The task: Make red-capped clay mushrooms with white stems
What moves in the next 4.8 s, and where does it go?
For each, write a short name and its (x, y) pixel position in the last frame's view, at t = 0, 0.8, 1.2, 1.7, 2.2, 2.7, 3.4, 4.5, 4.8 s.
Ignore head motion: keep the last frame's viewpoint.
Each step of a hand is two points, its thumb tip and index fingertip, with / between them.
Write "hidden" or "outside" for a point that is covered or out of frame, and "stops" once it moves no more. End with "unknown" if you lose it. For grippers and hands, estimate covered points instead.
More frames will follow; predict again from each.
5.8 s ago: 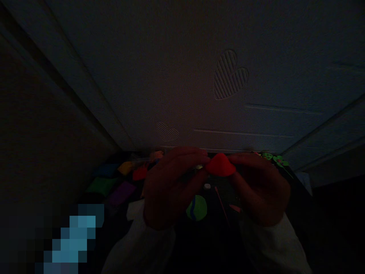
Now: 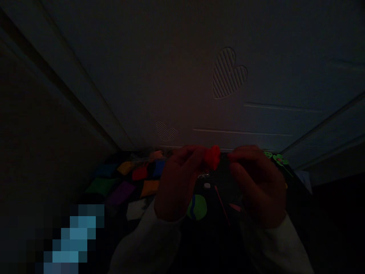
red clay mushroom cap: (213, 158) (223, 162) (225, 170) (223, 172) (220, 174) (222, 160) (222, 157) (223, 156) (220, 154)
left hand: (206, 147)/(209, 154) (222, 168)/(218, 154) (219, 170)/(218, 153) (218, 168)/(215, 149) (219, 168)/(215, 150) (222, 173)/(222, 160) (219, 169)/(224, 163) (218, 168)/(222, 157) (215, 165)/(218, 155)
right hand: (228, 166)/(228, 157) (230, 165)/(230, 159) (233, 167)/(229, 162) (230, 170)/(228, 165) (225, 170)/(225, 167) (228, 162)/(228, 156) (225, 158)/(224, 158) (227, 159)/(223, 160) (224, 161)/(221, 160)

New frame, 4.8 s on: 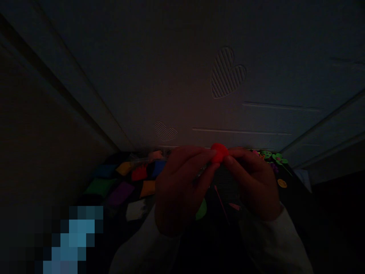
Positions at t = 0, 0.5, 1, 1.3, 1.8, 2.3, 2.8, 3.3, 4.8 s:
red clay mushroom cap: (219, 153) (219, 152) (218, 152) (217, 158) (213, 159) (217, 156) (217, 156) (216, 156) (219, 152)
left hand: (214, 164)/(217, 154) (213, 163)/(214, 153) (215, 165)/(214, 151) (211, 160)/(208, 140) (212, 161)/(208, 143) (212, 158)/(208, 145) (209, 154)/(210, 146) (211, 156)/(209, 148) (212, 156)/(203, 139)
right hand: (223, 160)/(220, 159) (223, 160)/(220, 159) (223, 160)/(220, 161) (223, 163)/(220, 163) (223, 161)/(220, 162) (224, 162)/(221, 163) (225, 159)/(221, 162) (226, 158)/(222, 161) (226, 158)/(224, 152)

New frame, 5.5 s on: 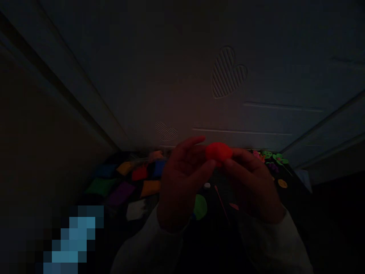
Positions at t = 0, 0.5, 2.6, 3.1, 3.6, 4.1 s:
red clay mushroom cap: (218, 153) (215, 160) (197, 165) (201, 163) (208, 182) (209, 184)
left hand: (217, 163)/(204, 139) (208, 155)/(203, 140) (182, 144)/(207, 140) (169, 142)/(192, 134) (117, 136)/(145, 125) (115, 136)/(141, 126)
right hand: (224, 161)/(223, 152) (220, 167)/(218, 159) (210, 159)/(208, 156) (205, 169)/(201, 159) (210, 182)/(208, 179) (220, 182)/(218, 175)

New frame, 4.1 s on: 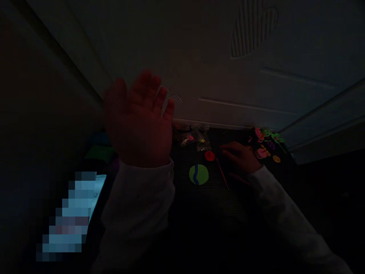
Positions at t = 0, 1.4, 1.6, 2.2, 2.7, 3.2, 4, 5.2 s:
red clay mushroom cap: (210, 156) (208, 161) (207, 162) (206, 161) (206, 161) (205, 161) (205, 161) (208, 155)
left hand: (117, 80)/(147, 73) (63, 88)/(93, 79) unknown
right hand: (221, 153)/(219, 148) (206, 168)/(211, 146) (205, 169)/(211, 146) (206, 163)/(206, 153) (206, 163)/(206, 154) (206, 163)/(205, 155) (205, 163)/(205, 155) (210, 152)/(209, 145)

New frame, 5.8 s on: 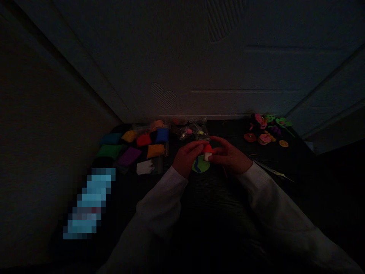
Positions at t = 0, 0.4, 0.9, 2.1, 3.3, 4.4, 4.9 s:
red clay mushroom cap: (208, 148) (205, 149) (205, 148) (191, 138) (179, 82) (144, 77) (156, 79)
white clay mushroom stem: (208, 156) (208, 153) (210, 152) (211, 145) (218, 90) (204, 143) (207, 140)
left hand: (204, 145)/(207, 143) (200, 141)/(203, 140) (202, 142)/(204, 139) (185, 137)/(189, 133) (176, 69)/(173, 65) (134, 74)/(130, 74) (155, 73)/(151, 77)
right hand: (209, 159)/(209, 139) (210, 154)/(210, 137) (212, 151)/(211, 138) (211, 148)/(211, 139) (217, 111)/(231, 50) (198, 142)/(198, 141) (206, 133)/(206, 127)

